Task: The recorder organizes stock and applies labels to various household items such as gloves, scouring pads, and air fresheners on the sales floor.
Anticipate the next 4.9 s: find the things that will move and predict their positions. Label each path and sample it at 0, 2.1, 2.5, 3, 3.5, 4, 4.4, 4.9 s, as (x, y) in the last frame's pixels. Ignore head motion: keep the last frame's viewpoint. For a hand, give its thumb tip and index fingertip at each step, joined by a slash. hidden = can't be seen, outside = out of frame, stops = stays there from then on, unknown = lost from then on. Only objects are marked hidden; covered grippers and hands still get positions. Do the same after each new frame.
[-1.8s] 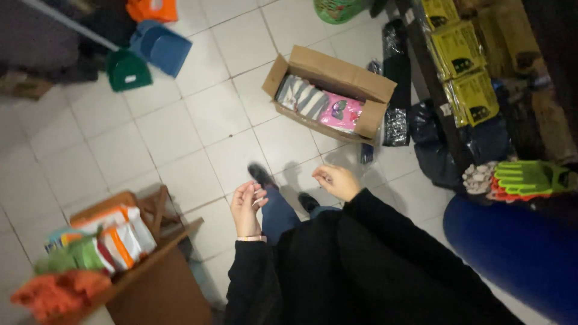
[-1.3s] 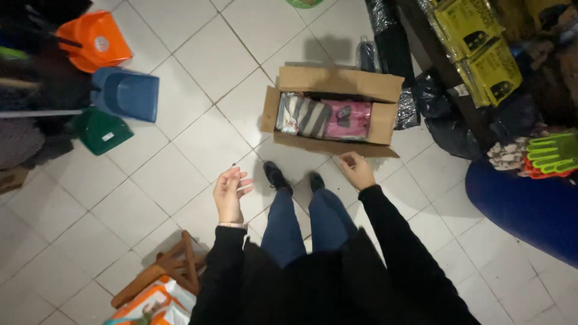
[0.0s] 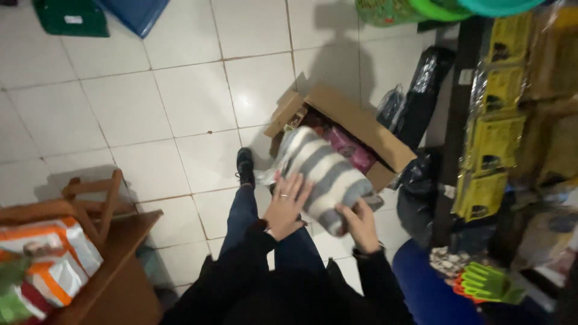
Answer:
grey and white striped cloth: (321, 176) outside outside outside stops
left hand: (303, 221)/(306, 181) outside outside outside outside outside outside outside
right hand: (339, 205)/(341, 202) outside outside outside outside outside outside outside

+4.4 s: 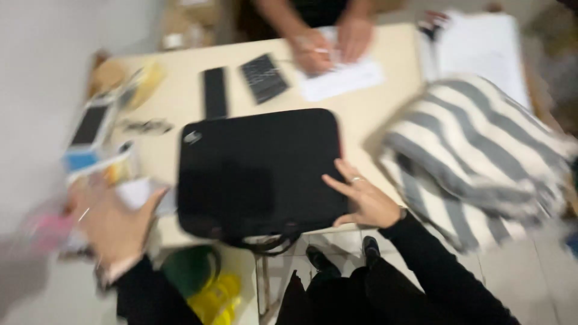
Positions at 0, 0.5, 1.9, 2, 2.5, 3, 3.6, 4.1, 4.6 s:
black laptop case: (259, 172) (478, 182) hidden hidden hidden hidden hidden hidden hidden
left hand: (171, 191)/(112, 175) outside outside outside outside outside outside outside outside
right hand: (341, 226)/(332, 174) outside outside outside outside outside unknown

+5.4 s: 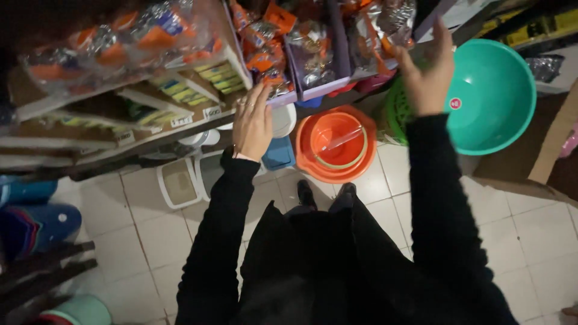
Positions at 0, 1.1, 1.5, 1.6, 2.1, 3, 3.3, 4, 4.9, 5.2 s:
left hand: (269, 107)/(267, 85) (261, 111)/(259, 84) (254, 108)/(251, 76) (255, 108)/(253, 76) (269, 126)/(273, 97) (281, 126)/(275, 102) (281, 127)/(274, 102) (275, 120)/(273, 99) (276, 122)/(276, 101) (271, 124)/(275, 99)
right hand: (393, 57)/(431, 22) (318, 82)/(317, 56) (316, 84)/(320, 52) (313, 87)/(317, 56) (301, 83)/(306, 61) (274, 57)/(272, 53) (273, 58)/(275, 53) (290, 89)/(289, 71) (310, 120)/(315, 82) (307, 123)/(314, 81)

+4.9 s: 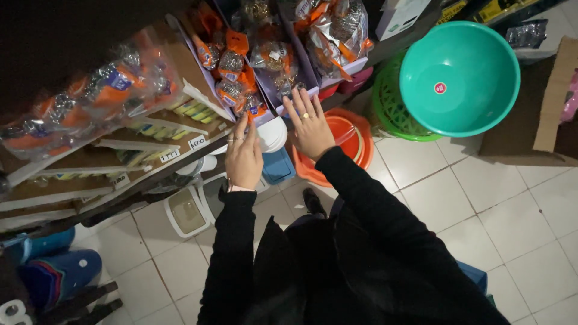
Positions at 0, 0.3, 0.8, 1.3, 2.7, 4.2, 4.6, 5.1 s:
large steel scourer in orange packet: (343, 25) (343, 25) (343, 25) (337, 23) (363, 124) (355, 157) (340, 174) (330, 183)
left hand: (256, 141)/(253, 121) (252, 143)/(252, 119) (255, 142)/(252, 119) (255, 144)/(251, 121) (324, 157)/(321, 128) (323, 182)/(321, 144) (339, 186)/(318, 157) (321, 187)/(311, 156)
right hand: (291, 133)/(287, 96) (289, 136)/(285, 96) (291, 135)/(290, 100) (333, 41)/outside (384, 145)/(350, 129) (371, 162)/(354, 140) (365, 182)/(341, 150) (319, 208)/(325, 160)

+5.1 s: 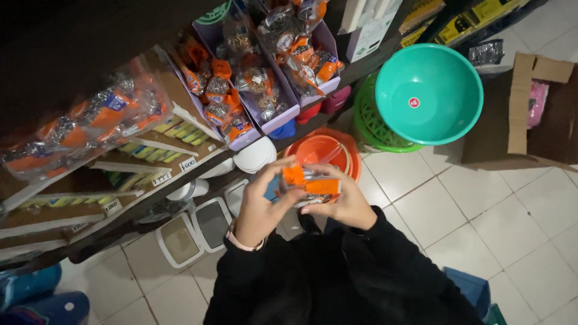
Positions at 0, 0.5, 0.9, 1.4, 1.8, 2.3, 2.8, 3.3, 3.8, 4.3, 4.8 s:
large steel scourer in orange packet: (309, 185) (291, 191) (291, 186) (349, 50) (321, 42) (319, 46) stops
left hand: (302, 190)/(291, 163) (277, 173)/(273, 171) (277, 165)/(272, 165) (244, 164)/(239, 147) (234, 169)/(227, 153) (244, 170)/(237, 154) (251, 173)/(249, 166) (273, 171)/(274, 167) (329, 145)/(315, 109) (360, 174)/(351, 153) (522, 267)/(525, 242)
right hand: (304, 213)/(306, 168) (285, 218)/(285, 181) (287, 214)/(287, 179) (336, 69)/(347, 52) (315, 60)/(330, 58) (362, 60)/(355, 63) (348, 163)/(345, 166) (360, 168)/(357, 168) (386, 188)/(383, 189) (437, 218)/(433, 218) outside/(571, 262)

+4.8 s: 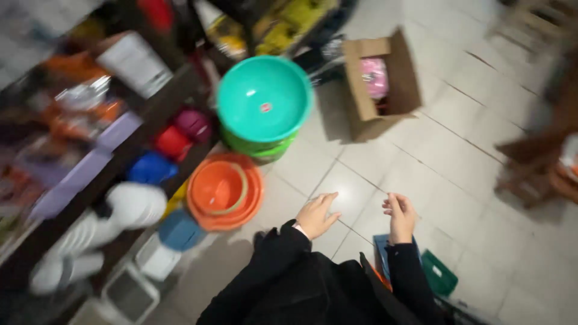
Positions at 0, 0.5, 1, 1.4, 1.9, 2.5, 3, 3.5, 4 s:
left hand: (338, 215)/(335, 193) (400, 145)/(399, 135) (540, 85)/(544, 79) outside outside outside outside outside/(572, 3) (518, 47)/(507, 46)
right hand: (392, 194)/(390, 194) (463, 169)/(458, 169) (567, 151)/(562, 153) outside outside outside outside outside outside

